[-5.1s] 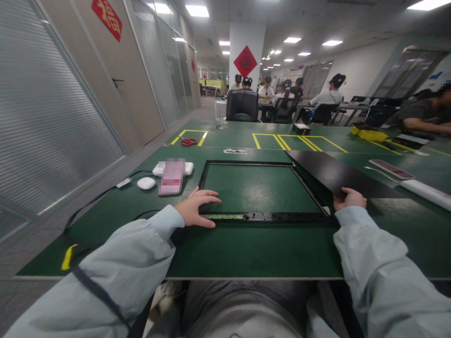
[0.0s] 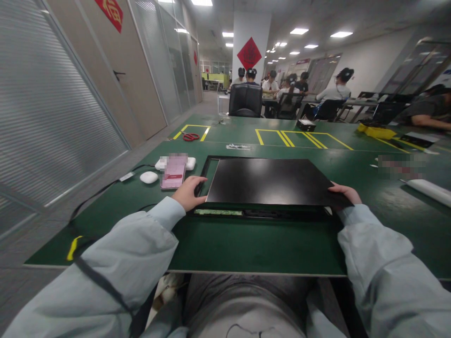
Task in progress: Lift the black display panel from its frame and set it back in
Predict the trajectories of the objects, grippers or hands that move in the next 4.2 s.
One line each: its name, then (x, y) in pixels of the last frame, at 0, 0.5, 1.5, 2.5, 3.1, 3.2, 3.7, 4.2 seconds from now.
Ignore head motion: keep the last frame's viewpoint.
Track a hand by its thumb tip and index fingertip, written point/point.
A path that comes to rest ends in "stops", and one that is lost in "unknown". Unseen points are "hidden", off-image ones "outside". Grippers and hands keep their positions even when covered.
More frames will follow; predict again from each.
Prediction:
black display panel: (269, 179) (272, 177) (247, 171) (254, 174) (254, 176) stops
left hand: (209, 196)/(208, 181) (207, 193)/(206, 179) (181, 168)/(178, 163) (198, 186)/(193, 163) (201, 188)/(198, 169) (200, 189)/(199, 171) (206, 187)/(200, 174) (205, 189)/(204, 176)
right hand: (327, 190)/(320, 178) (332, 187)/(323, 173) (302, 192)/(304, 187) (320, 184)/(319, 182) (317, 186)/(314, 184) (317, 186)/(313, 185) (314, 192)/(308, 189) (315, 196)/(306, 189)

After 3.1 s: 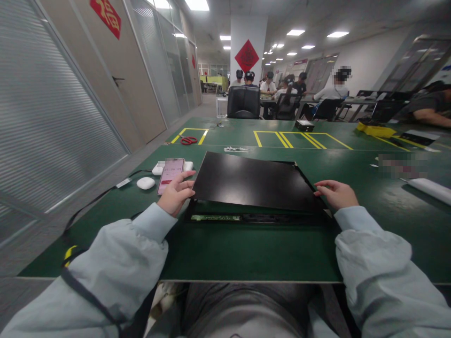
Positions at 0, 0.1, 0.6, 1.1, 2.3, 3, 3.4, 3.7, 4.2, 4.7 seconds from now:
left hand: (197, 194)/(195, 174) (197, 195)/(196, 176) (203, 192)/(197, 179) (202, 194)/(201, 181) (204, 197)/(202, 188) (203, 198)/(202, 189) (203, 197)/(203, 189) (203, 198)/(203, 189) (200, 197)/(203, 184) (202, 198)/(202, 182)
right hand: (317, 188)/(314, 187) (316, 188)/(313, 187) (313, 194)/(308, 191) (315, 198)/(306, 191) stops

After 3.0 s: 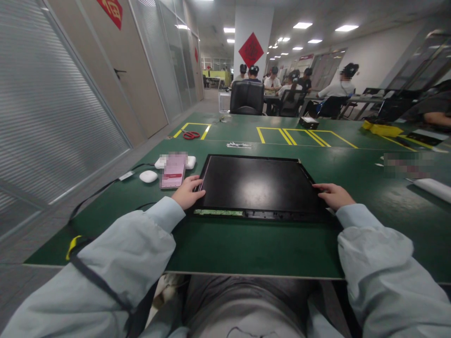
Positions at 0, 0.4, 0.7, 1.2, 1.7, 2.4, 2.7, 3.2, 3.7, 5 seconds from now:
left hand: (206, 192)/(205, 184) (206, 192)/(205, 184) (206, 192)/(205, 184) (203, 192)/(205, 179) (204, 192)/(204, 177) (204, 192)/(205, 177) (203, 193)/(208, 180) (205, 187)/(202, 167) (204, 189)/(202, 172) (202, 181)/(199, 170)

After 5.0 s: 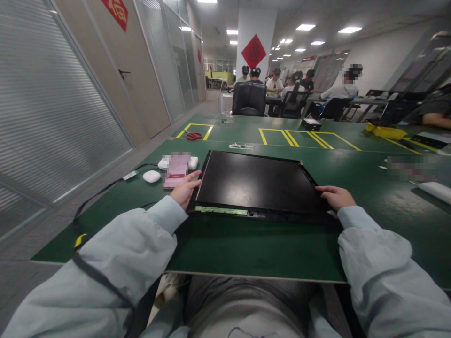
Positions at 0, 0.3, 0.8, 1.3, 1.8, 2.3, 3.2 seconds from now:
left hand: (204, 182)/(201, 171) (205, 183)/(202, 172) (205, 184)/(201, 169) (206, 186)/(201, 171) (207, 179)/(209, 170) (212, 185)/(215, 169) (199, 178)/(205, 163)
right hand: (321, 196)/(314, 190) (321, 195)/(314, 189) (321, 196)/(314, 190) (321, 195)/(313, 190) (321, 195)/(313, 190) (320, 195)/(314, 190) (329, 181)/(324, 175)

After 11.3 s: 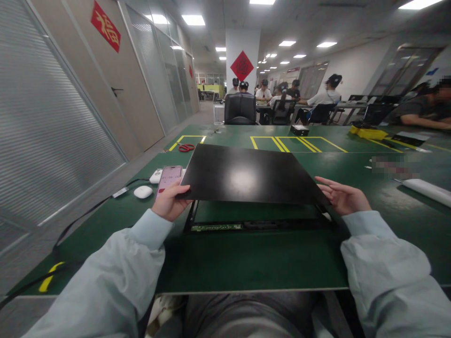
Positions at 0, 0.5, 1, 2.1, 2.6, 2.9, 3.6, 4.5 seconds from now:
black display panel: (249, 174) (245, 177) (250, 184) (251, 186) stops
left hand: (192, 188)/(195, 177) (195, 191)/(199, 178) (204, 198)/(206, 183) (205, 200)/(206, 188) (203, 199)/(202, 181) (204, 200)/(203, 182) stops
right hand: (325, 187)/(317, 179) (320, 187)/(316, 182) (320, 188)/(318, 186) (316, 190)/(312, 189) (316, 190)/(312, 190) (316, 190)/(312, 190) (317, 190)/(312, 191) (310, 198)/(305, 196)

